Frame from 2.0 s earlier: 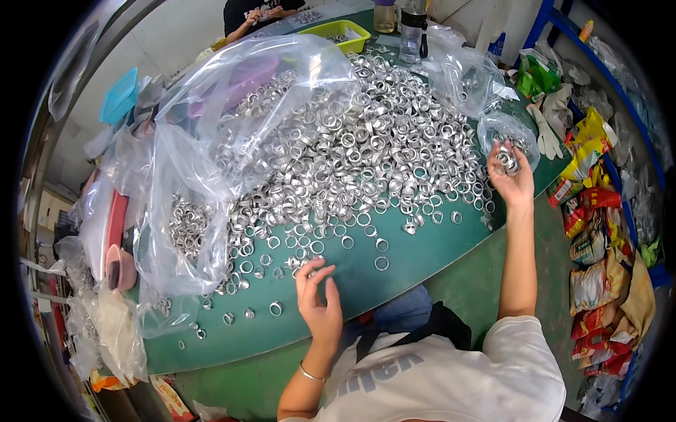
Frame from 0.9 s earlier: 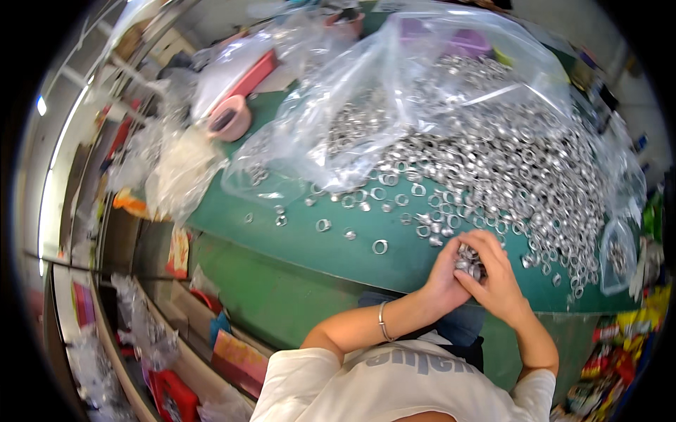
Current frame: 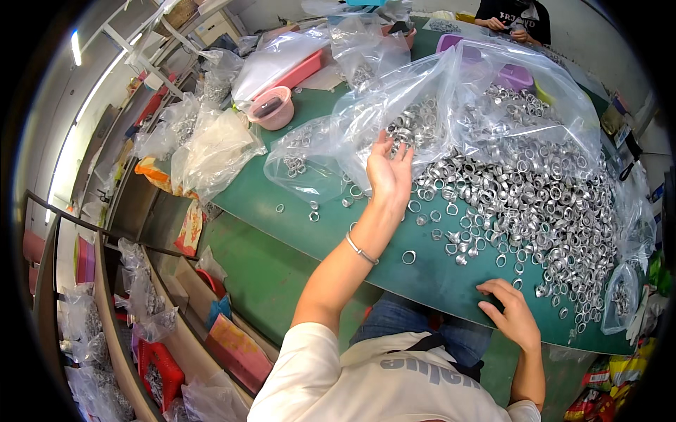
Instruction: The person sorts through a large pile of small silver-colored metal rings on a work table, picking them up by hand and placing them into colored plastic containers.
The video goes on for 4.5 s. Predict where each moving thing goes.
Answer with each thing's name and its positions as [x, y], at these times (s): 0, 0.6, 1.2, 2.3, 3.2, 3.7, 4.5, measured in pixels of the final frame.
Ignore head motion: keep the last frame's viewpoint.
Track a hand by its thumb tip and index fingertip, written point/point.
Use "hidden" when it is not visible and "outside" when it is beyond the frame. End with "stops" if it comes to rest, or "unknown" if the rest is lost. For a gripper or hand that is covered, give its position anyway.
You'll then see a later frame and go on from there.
left hand: [389, 141]/[383, 133] [413, 135]/[405, 108] [399, 123]/[401, 112] [394, 101]/[396, 101] [403, 136]/[401, 126] [393, 122]/[402, 112] [449, 145]/[457, 144]
right hand: [482, 307]/[482, 289] [480, 298]/[480, 284] [482, 294]/[482, 284] [481, 288]/[480, 281] stops

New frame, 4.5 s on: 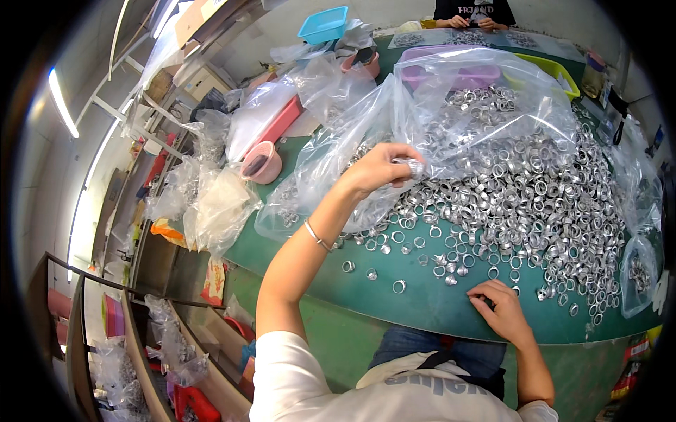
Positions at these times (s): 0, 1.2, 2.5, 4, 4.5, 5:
left hand: [413, 172]/[423, 167] [366, 163]/[370, 159] [367, 166]/[371, 163] [357, 179]/[359, 175] [438, 129]/[444, 119] [479, 206]/[493, 189]

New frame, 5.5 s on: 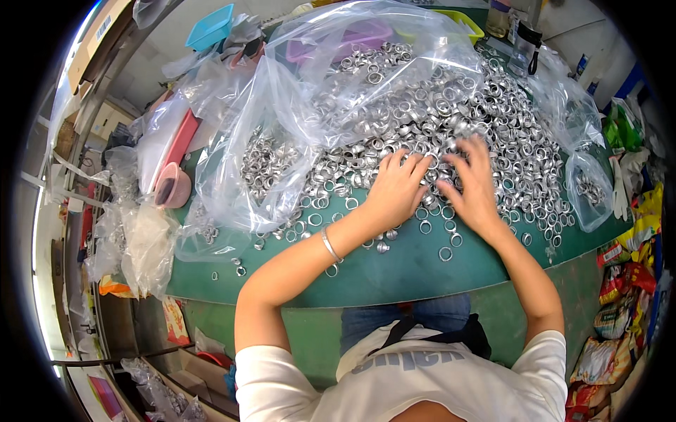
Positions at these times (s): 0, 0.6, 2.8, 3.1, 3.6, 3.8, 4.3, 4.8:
small bunch of silver rings: hidden hidden hidden [387, 242] [400, 287] [389, 269] [361, 227] [368, 267]
left hand: [424, 189]/[430, 157] [372, 237]/[372, 227] [413, 252]/[413, 237] [379, 260]/[387, 245] [400, 273]/[417, 270] [382, 271]/[396, 256] [364, 236]/[361, 230] [360, 248]/[369, 243]
right hand: [440, 184]/[449, 155] [405, 271]/[395, 242] [448, 241]/[452, 235] [431, 239]/[433, 233] [411, 249]/[410, 232] [417, 233]/[416, 221] [410, 233]/[414, 227] [375, 255]/[377, 251]

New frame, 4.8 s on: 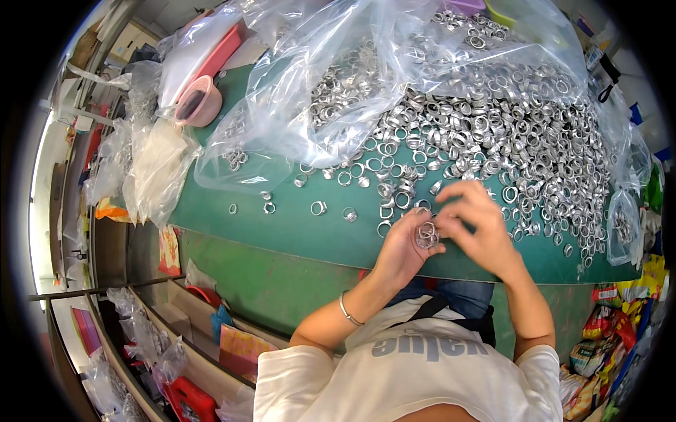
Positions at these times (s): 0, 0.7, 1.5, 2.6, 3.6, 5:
small bunch of silver rings: [426, 234] hidden hidden [468, 196] [242, 160] [235, 159]
left hand: [422, 212]/[433, 209] [414, 181]/[411, 162] [413, 178]/[411, 158] [441, 186]/[440, 164] [223, 168]/[235, 153] [403, 228]/[403, 202]
right hand: [443, 224]/[447, 220] [437, 170]/[437, 155] [456, 183]/[450, 164] [481, 179]/[467, 169] [487, 215]/[490, 193] [447, 230]/[447, 213]

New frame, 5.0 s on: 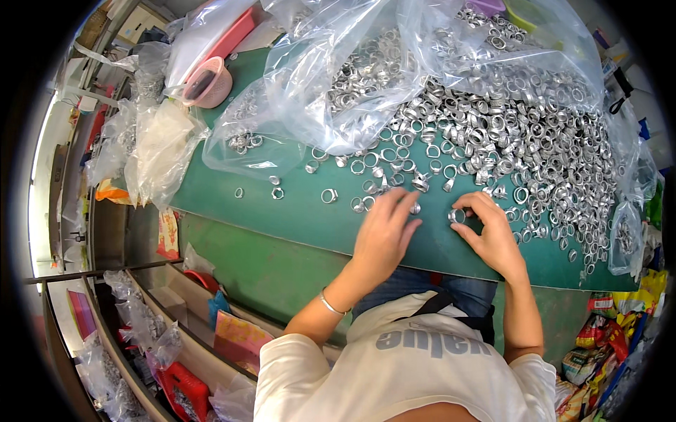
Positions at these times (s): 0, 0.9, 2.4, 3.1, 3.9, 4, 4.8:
handful of wide silver rings: [457, 215] [461, 189] [517, 215] [525, 199] [527, 218] [514, 212] [533, 214]
left hand: [413, 222]/[416, 195] [412, 197]/[425, 171] [425, 171]/[431, 164] [414, 169]/[422, 162] [439, 176]/[448, 158] [453, 181]/[460, 162] [435, 170]/[434, 162]
right hand: [457, 227]/[458, 209] [458, 193]/[462, 193] [521, 188]/[508, 192] [517, 194]/[527, 194] [522, 192]/[521, 187] [496, 205]/[497, 191] [515, 205]/[514, 205]

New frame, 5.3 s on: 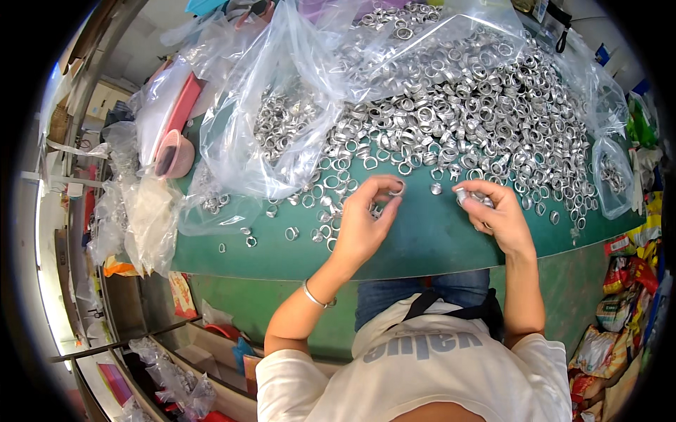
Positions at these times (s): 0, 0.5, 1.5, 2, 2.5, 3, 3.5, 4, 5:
handful of wide silver rings: [475, 198] [472, 224] [463, 200] [466, 204] [505, 205] [477, 192] [499, 199] [512, 203] [497, 224]
few silver rings: [384, 200] [435, 218] [435, 191] [432, 214] [409, 207] [386, 199] [363, 191] [381, 216] [414, 262]
left hand: [399, 203]/[398, 189] [436, 226]/[440, 204] [433, 193]/[431, 177] [425, 201]/[436, 207] [421, 213]/[422, 210] [388, 202]/[377, 188] [356, 171]/[367, 182] [361, 214]/[365, 194] [421, 236]/[436, 241]
right hand: [464, 202]/[456, 189] [469, 204]/[454, 201] [466, 202]/[468, 191] [463, 210]/[463, 196] [512, 180]/[497, 172] [472, 201]/[482, 197] [508, 173]/[491, 165] [519, 174]/[507, 171] [492, 223]/[497, 215]

